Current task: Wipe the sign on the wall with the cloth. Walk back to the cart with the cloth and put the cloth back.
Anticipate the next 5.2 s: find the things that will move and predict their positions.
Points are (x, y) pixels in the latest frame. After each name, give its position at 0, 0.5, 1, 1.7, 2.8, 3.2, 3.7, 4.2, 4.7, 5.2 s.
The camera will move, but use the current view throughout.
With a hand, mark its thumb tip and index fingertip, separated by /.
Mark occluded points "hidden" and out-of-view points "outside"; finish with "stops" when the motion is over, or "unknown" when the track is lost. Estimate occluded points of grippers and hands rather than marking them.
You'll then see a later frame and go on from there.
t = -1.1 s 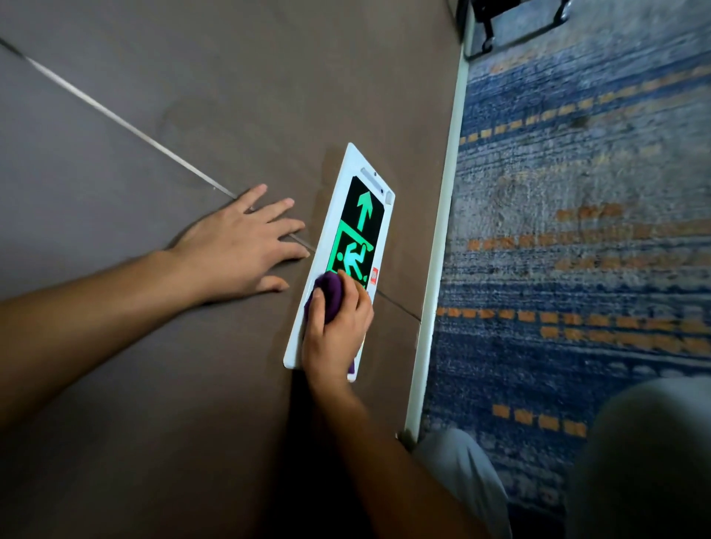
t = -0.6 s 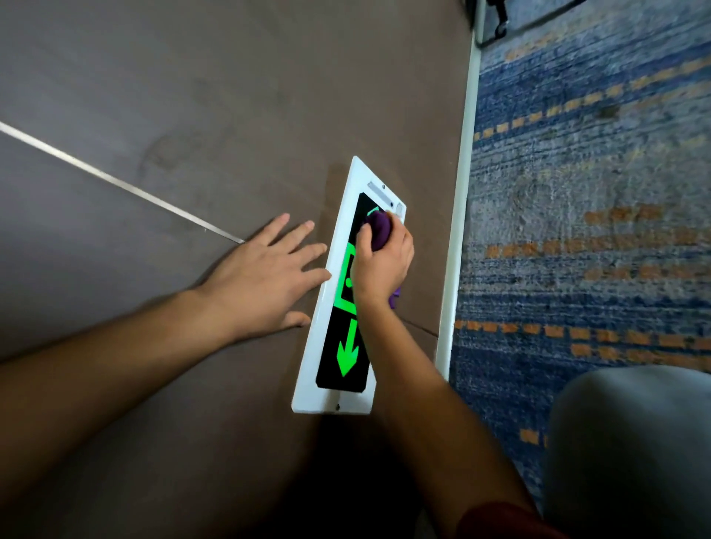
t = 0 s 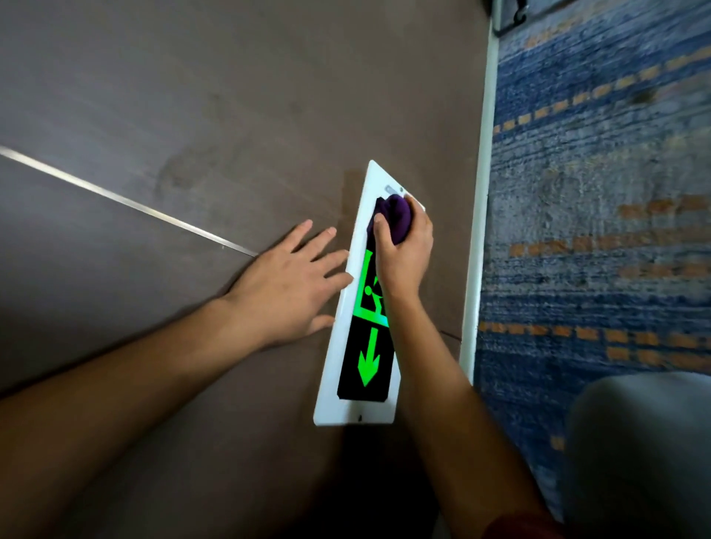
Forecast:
purple cloth: (394, 218) (387, 341) (375, 371) outside hidden hidden hidden hidden hidden hidden
left hand: (343, 314)/(356, 265) (343, 325)/(346, 276) (294, 411)/(286, 361) unknown
right hand: (382, 219)/(406, 201) (368, 345)/(411, 317) (349, 383)/(384, 340) outside unknown

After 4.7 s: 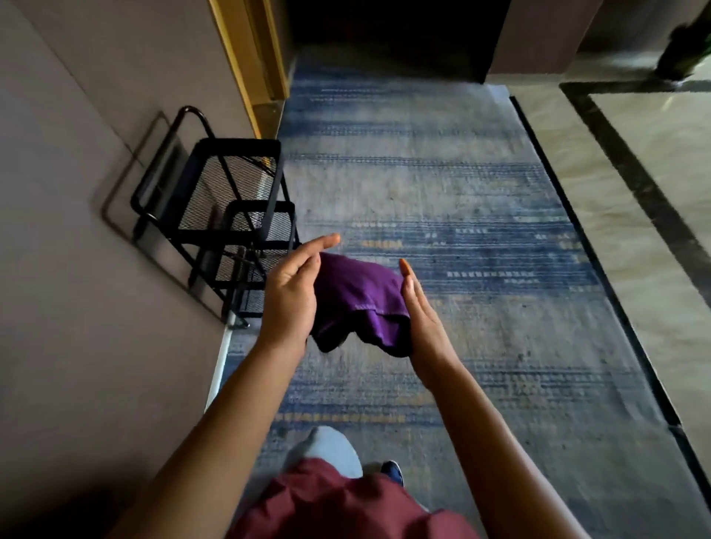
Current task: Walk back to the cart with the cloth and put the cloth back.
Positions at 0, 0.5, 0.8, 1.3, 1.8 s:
purple cloth: (360, 302) (293, 184) (243, 143) (220, 168) (238, 190)
left hand: (318, 256)/(338, 238) (258, 170)/(245, 160) (223, 151)/(208, 132) (201, 172)/(193, 172) (230, 197)/(218, 198)
right hand: (402, 273)/(399, 254) (319, 158)/(313, 141) (257, 120)/(244, 105) (224, 149)/(209, 146) (237, 176)/(223, 176)

